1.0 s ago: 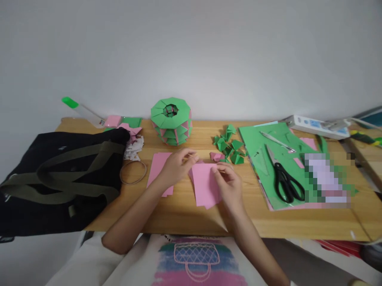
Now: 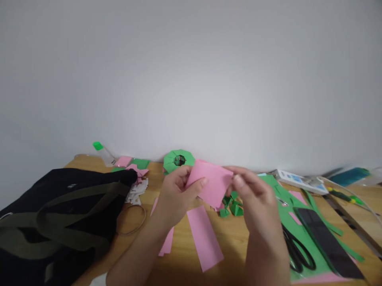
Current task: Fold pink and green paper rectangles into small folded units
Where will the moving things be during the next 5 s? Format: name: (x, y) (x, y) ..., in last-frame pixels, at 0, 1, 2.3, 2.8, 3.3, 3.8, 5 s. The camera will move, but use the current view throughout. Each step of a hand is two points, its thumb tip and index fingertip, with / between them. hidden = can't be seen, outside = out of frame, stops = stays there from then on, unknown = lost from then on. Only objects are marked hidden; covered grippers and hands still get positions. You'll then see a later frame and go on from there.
pink paper rectangle: (209, 182) (207, 191) (207, 195) (208, 193) (214, 196) (225, 203) (226, 237)
left hand: (209, 179)/(205, 179) (208, 187)/(204, 183) (199, 180)/(197, 176) (193, 174)/(193, 179) (206, 184)/(203, 184) (216, 191)/(214, 192) (223, 213)/(227, 223)
right hand: (232, 175)/(223, 170) (218, 185)/(216, 188) (219, 186)/(219, 192) (220, 186)/(221, 194) (226, 197)/(228, 208) (234, 216)/(234, 224) (236, 222)/(235, 229)

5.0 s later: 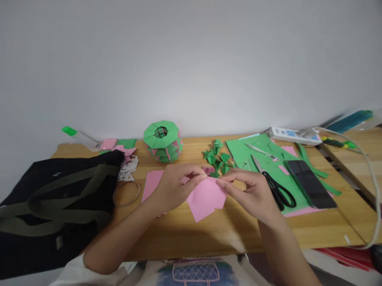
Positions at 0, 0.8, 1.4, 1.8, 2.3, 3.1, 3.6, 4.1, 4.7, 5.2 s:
pink paper rectangle: (207, 196) (206, 188) (210, 199) (214, 204) (215, 207) (214, 206) (211, 205) (211, 200) (204, 211) (205, 200)
left hand: (204, 175)/(208, 184) (211, 197)/(211, 175) (207, 185)/(209, 180) (212, 188)/(217, 186) (210, 184)/(215, 187) (211, 182)/(212, 189) (208, 179)/(208, 188) (206, 180)/(207, 188) (202, 188)/(204, 202) (202, 189)/(206, 201)
right hand: (217, 182)/(216, 188) (213, 195)/(223, 207) (214, 192)/(213, 193) (213, 190)/(218, 201) (213, 193)/(215, 203) (211, 191)/(217, 203) (212, 192)/(217, 203) (217, 191)/(219, 201) (221, 188)/(222, 193) (215, 191)/(215, 197)

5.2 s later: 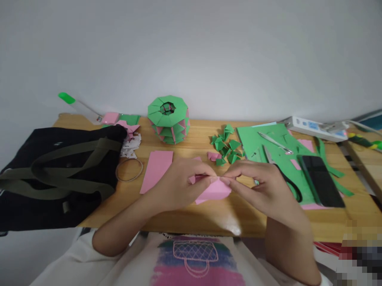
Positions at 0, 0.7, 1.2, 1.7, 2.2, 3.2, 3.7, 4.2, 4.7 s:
pink paper rectangle: (212, 188) (206, 165) (203, 165) (215, 179) (221, 181) (220, 181) (217, 179) (215, 172) (211, 183)
left hand: (211, 176)/(213, 188) (207, 164)/(212, 161) (218, 174)/(212, 153) (226, 183)/(226, 157) (220, 174)/(223, 167) (217, 175)/(220, 164) (211, 160)/(210, 166) (207, 159)/(207, 165) (208, 166)/(204, 179)
right hand: (225, 180)/(224, 186) (223, 163)/(224, 166) (218, 170)/(224, 163) (215, 172)/(216, 172) (219, 170)/(221, 173) (217, 168)/(219, 171) (217, 166)/(218, 172) (224, 162)/(226, 171) (220, 169)/(220, 175)

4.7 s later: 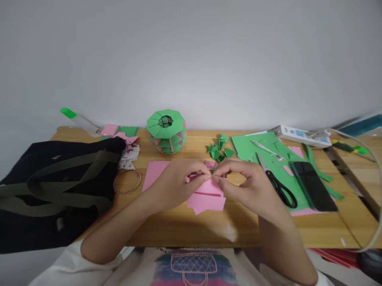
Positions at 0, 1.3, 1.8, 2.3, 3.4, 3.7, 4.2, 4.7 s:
pink paper rectangle: (208, 191) (215, 179) (211, 178) (212, 177) (216, 172) (215, 169) (210, 169) (215, 179)
left hand: (205, 175)/(201, 187) (209, 175)/(206, 172) (204, 166)/(196, 157) (207, 169)/(200, 156) (203, 173)/(206, 169) (207, 189)/(210, 166) (202, 178)/(206, 172) (208, 178)/(209, 171)
right hand: (216, 178)/(216, 183) (230, 170)/(231, 177) (224, 183)/(229, 194) (221, 183)/(223, 192) (213, 180)/(218, 167) (215, 175)/(220, 164) (211, 177)/(219, 161) (213, 180)/(212, 181)

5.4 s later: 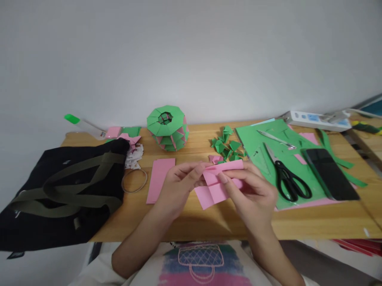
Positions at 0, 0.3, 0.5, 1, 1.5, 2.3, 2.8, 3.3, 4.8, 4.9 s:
pink paper rectangle: (223, 178) (222, 177) (222, 177) (218, 175) (217, 174) (217, 173) (219, 179) (222, 182) (211, 180) (211, 179)
left hand: (207, 166)/(211, 167) (208, 170)/(209, 166) (207, 168)/(207, 167) (213, 170)/(210, 166) (211, 167)/(209, 166) (210, 169)/(208, 166) (211, 170)/(210, 169) (215, 173)/(214, 173) (208, 168)/(214, 177) (209, 169)/(214, 178)
right hand: (220, 176)/(220, 175) (221, 176)/(220, 175) (219, 175)/(218, 174) (218, 174)/(217, 174) (217, 172)/(216, 174) (216, 171)/(216, 175) (217, 172)/(220, 167) (220, 170)/(221, 174) (211, 173)/(212, 178) (210, 173)/(211, 179)

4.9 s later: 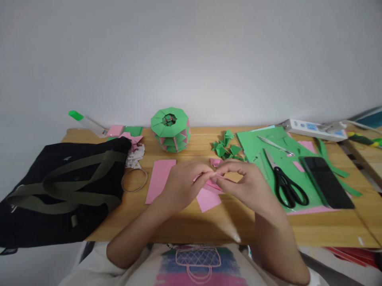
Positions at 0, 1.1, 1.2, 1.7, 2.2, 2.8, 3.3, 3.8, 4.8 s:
pink paper rectangle: (213, 182) (204, 169) (205, 165) (213, 163) (217, 163) (216, 155) (187, 151) (164, 170) (185, 175)
left hand: (211, 171)/(215, 181) (195, 152)/(193, 157) (195, 149)/(192, 153) (195, 159)/(198, 156) (201, 176)/(210, 163) (207, 170)/(209, 162) (178, 165)/(177, 159) (158, 183)/(155, 178) (175, 183)/(174, 182)
right hand: (212, 176)/(212, 182) (221, 172)/(215, 167) (220, 171)/(215, 161) (232, 169)/(226, 166) (223, 179)/(223, 168) (221, 168)/(222, 168) (194, 163)/(194, 168) (176, 184)/(178, 194) (182, 184)/(187, 184)

